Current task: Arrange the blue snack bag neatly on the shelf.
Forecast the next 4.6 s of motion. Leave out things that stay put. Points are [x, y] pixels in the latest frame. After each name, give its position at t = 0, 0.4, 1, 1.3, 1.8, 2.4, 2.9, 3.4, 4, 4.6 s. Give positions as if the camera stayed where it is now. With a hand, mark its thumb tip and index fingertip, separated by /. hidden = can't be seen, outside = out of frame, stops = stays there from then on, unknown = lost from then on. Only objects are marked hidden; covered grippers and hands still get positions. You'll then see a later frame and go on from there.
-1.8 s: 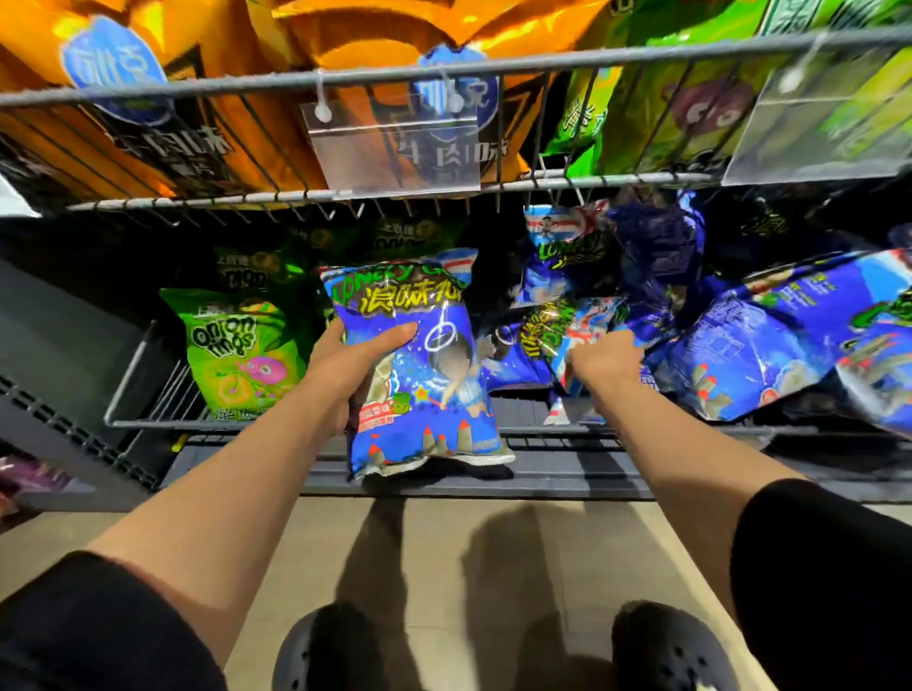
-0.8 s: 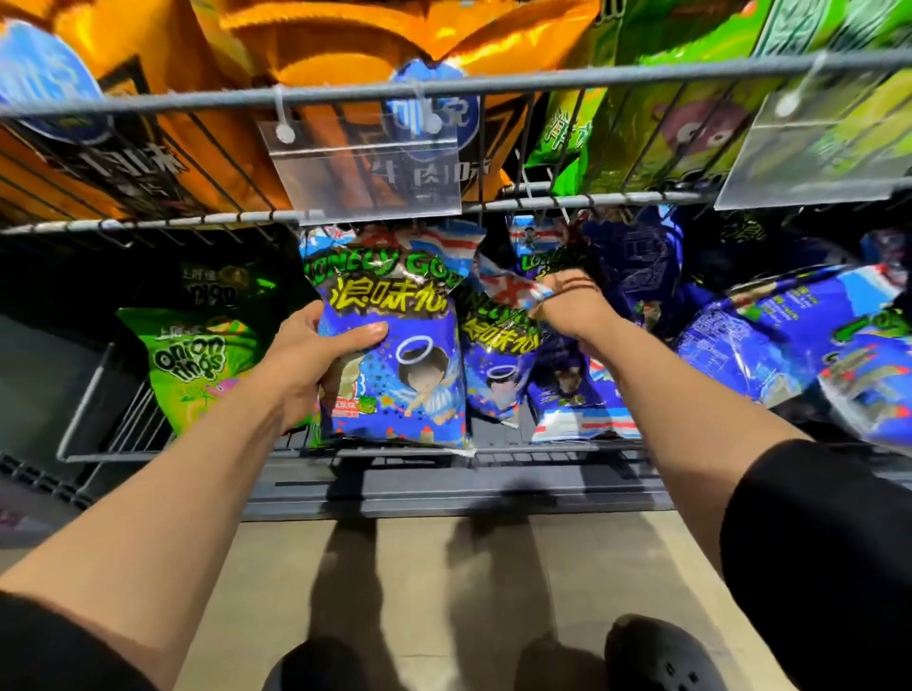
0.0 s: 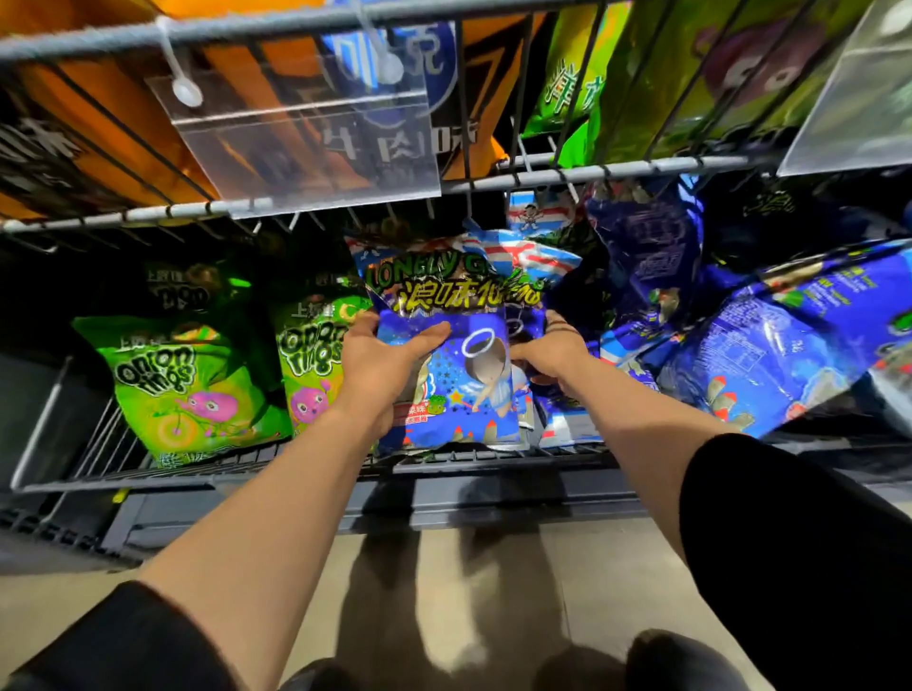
blue Lonely God snack bag: [445, 346] [447, 348] [469, 349] [483, 346] [490, 348] [498, 367] [495, 444] [495, 444] [495, 444] hidden
blue Lonely God snack bag: [530, 306] [505, 271] [507, 259] [502, 243] stops
blue Lonely God snack bag: [648, 264] [648, 264] [648, 264] [648, 264] [628, 260] [624, 287] [650, 343] [623, 333] [577, 357] [476, 327]
left hand: [451, 327]/[392, 319] [459, 321]/[392, 316] [481, 315]/[417, 319] [484, 323]/[441, 312] [483, 311]/[418, 311] [493, 335]/[466, 309] [570, 364]/[579, 362] [632, 423]/[623, 389] [531, 334]/[551, 357] [471, 317]/[458, 312]
right hand: [502, 352]/[539, 324] [499, 353]/[514, 309] [529, 329]/[526, 328] [537, 299]/[531, 295] [632, 313]/[686, 306] [643, 323]/[663, 323] [720, 369]/[743, 374] [631, 422]/[667, 367] [659, 398]/[631, 361] [564, 340]/[581, 358]

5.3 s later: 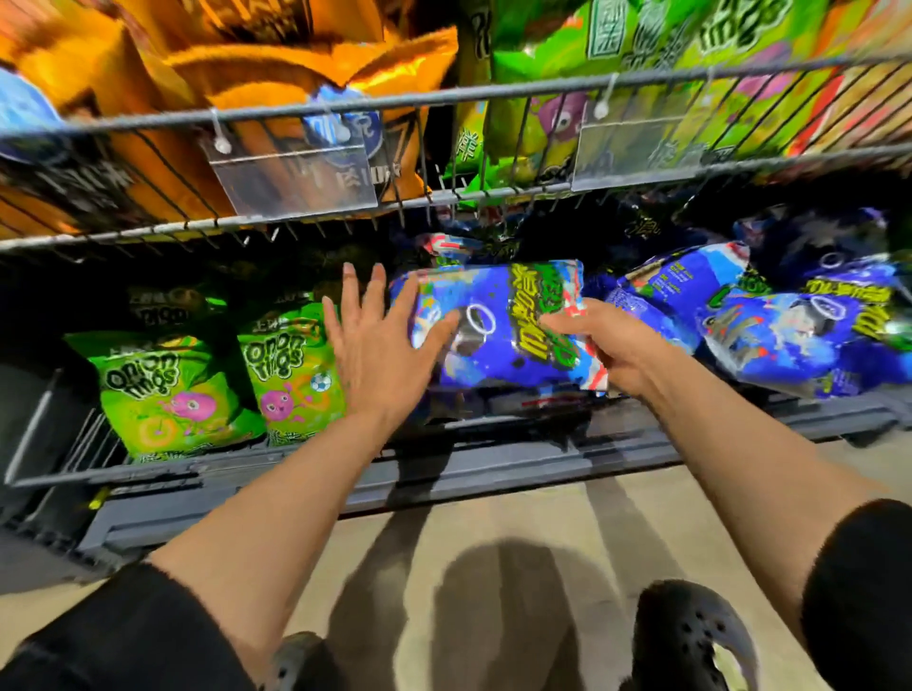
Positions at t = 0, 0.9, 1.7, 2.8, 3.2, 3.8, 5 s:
blue Lonely God snack bag: [502, 328] [399, 376] [409, 374] [410, 373] [412, 374] [415, 373] [491, 284]
blue Lonely God snack bag: hidden [507, 359] [502, 359] [523, 304] [525, 310] [534, 330] [572, 294]
left hand: [454, 315]/[409, 273] [382, 320]/[361, 327] [379, 323]/[370, 338] [385, 320]/[387, 321] [388, 318]/[387, 327] [395, 318]/[391, 338] [473, 257]/[450, 242]
right hand: [537, 328]/[524, 312] [547, 377]/[548, 370] [524, 389]/[521, 326] [561, 278]/[573, 253] [565, 291]/[579, 286] [567, 282]/[583, 277] [571, 256]/[570, 250]

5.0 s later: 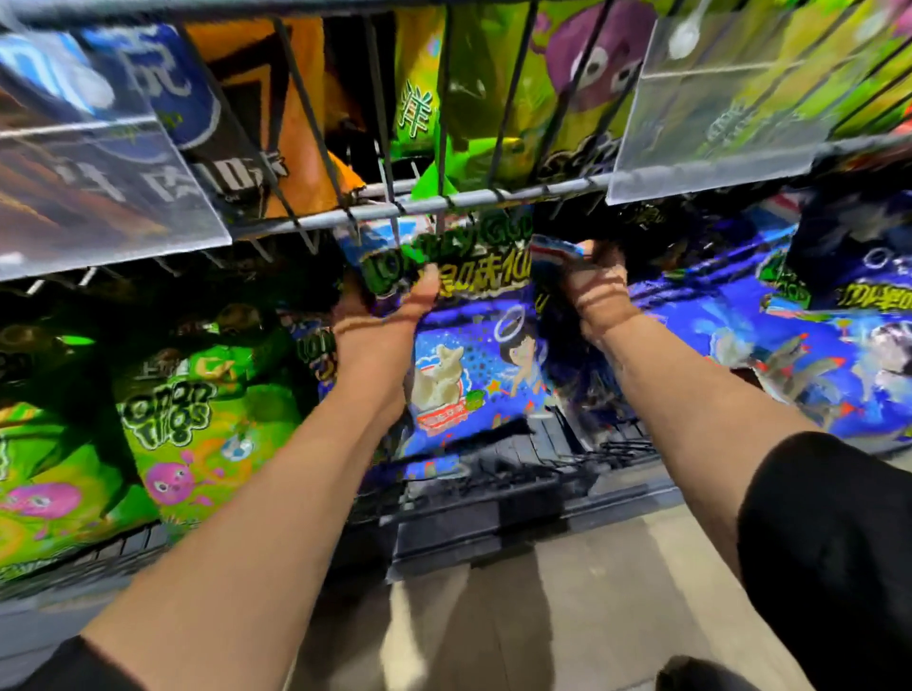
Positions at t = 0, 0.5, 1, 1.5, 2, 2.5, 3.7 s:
blue Lonely God snack bag: [463, 335] [495, 362] [515, 367] [596, 393] stops
blue Lonely God snack bag: [563, 306] [497, 250] stops
blue Lonely God snack bag: [705, 299] [705, 299] [705, 299] [750, 351] [686, 342] [685, 349] [648, 456]
left hand: [434, 277]/[401, 256] [490, 344]/[413, 308] [502, 339]/[425, 304] [744, 437]/[661, 363] [564, 402]/[558, 359] [590, 387]/[595, 390] [616, 412]/[532, 380]

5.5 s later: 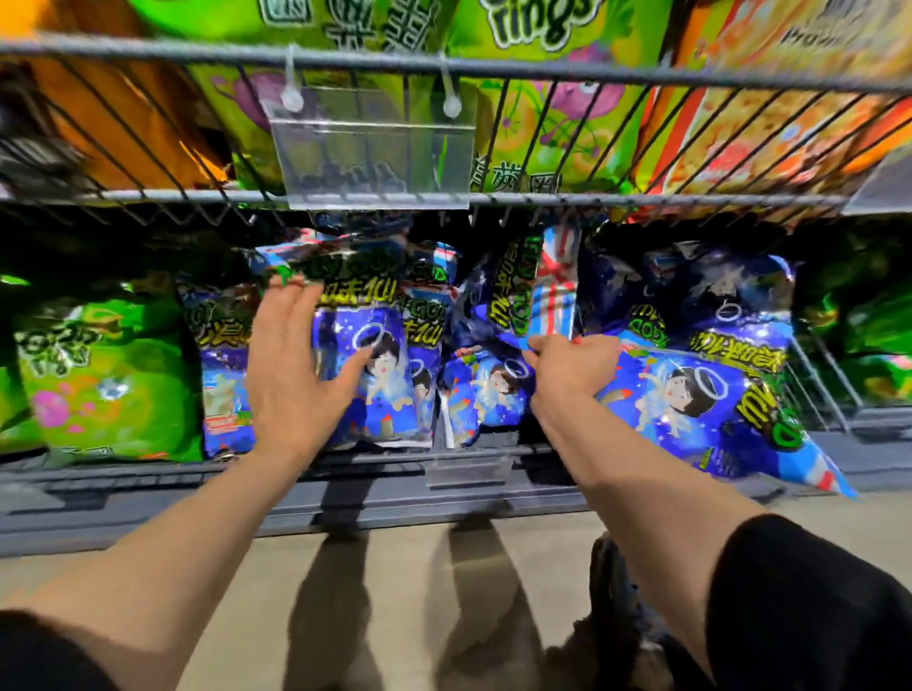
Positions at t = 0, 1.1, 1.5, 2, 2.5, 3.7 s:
blue Lonely God snack bag: [524, 292] [522, 380] [481, 343] [472, 341] [507, 332] [383, 355]
blue Lonely God snack bag: [487, 392] [487, 392] [487, 392] [487, 392] hidden [515, 381]
left hand: [363, 347]/[309, 290] [517, 393]/[501, 356] [466, 312]/[455, 315] [458, 295]/[415, 308] [501, 291]/[459, 305] [332, 342]/[293, 302]
right hand: [535, 339]/[563, 338] [591, 280]/[574, 292] [508, 336]/[515, 334] [623, 395]/[634, 343] [565, 306]/[564, 346] [524, 377]/[529, 379]

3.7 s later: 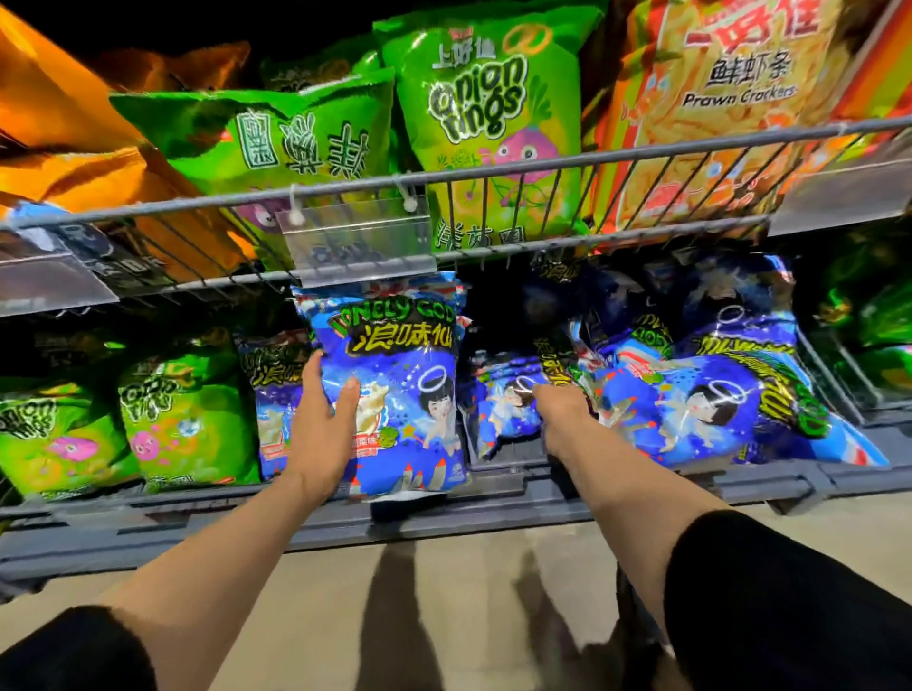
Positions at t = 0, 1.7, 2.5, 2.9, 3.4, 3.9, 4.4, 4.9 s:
blue Lonely God snack bag: [362, 366] [362, 366] [362, 366] [362, 366] [362, 366] [362, 366] [361, 375] [496, 347]
blue Lonely God snack bag: [392, 388] [372, 380] [409, 391] [493, 361] [516, 338] [516, 341] [560, 319] [560, 319]
blue Lonely God snack bag: [520, 399] [508, 310] [528, 316] [525, 302] [521, 284] [517, 265] stops
left hand: [351, 379]/[321, 348] [331, 397]/[321, 383] [362, 387]/[350, 367] [453, 343]/[431, 329] [482, 397]/[473, 358] [483, 409]/[484, 373] [352, 400]/[323, 398] [503, 391]/[476, 363]
right hand: [529, 394]/[531, 396] [511, 321]/[546, 308] [512, 355]/[507, 365] [485, 386]/[493, 361] [521, 358]/[562, 351] [502, 356]/[558, 335] [382, 400]/[430, 368] [491, 392]/[545, 352]

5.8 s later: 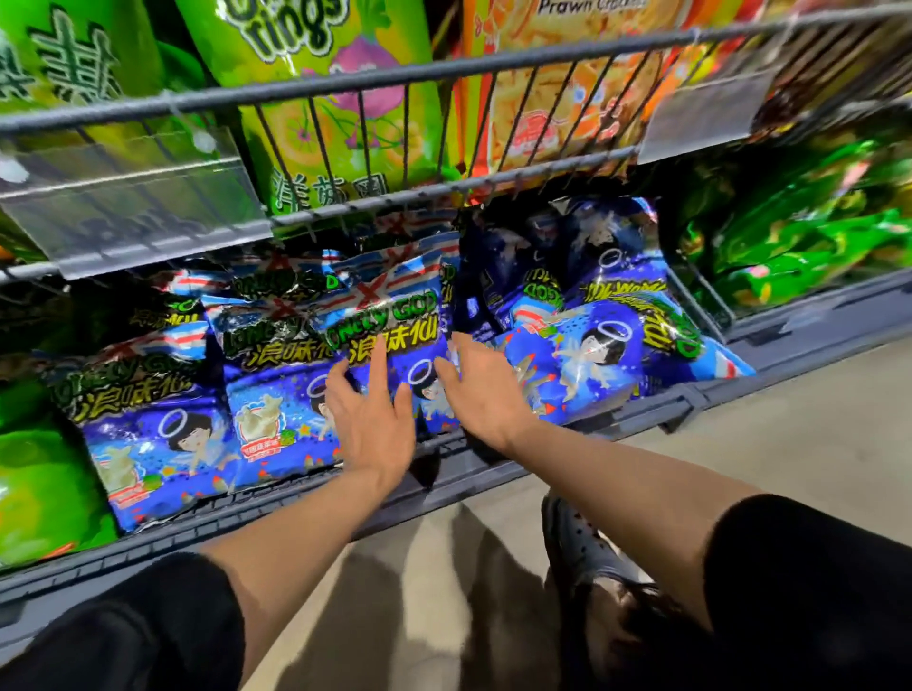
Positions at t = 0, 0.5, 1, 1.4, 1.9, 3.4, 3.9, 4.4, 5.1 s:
blue Lonely God snack bag: [584, 356] [599, 352] [611, 359] [553, 373] [397, 401] [121, 405] [160, 411] stops
left hand: [401, 383]/[376, 337] [571, 405]/[563, 351] [582, 393]/[565, 350] [530, 320]/[482, 318] [382, 361]/[363, 363] [129, 380]/[63, 370] [473, 348]/[441, 317] [552, 269]/[494, 302] [510, 303]/[501, 302]
right hand: [440, 357]/[452, 347] [649, 319]/[721, 372] [695, 350]/[735, 376] [605, 309]/[643, 281] [411, 307]/[423, 300] [203, 472]/[223, 370] [489, 368]/[493, 352] [570, 296]/[621, 256] [590, 286]/[619, 272]

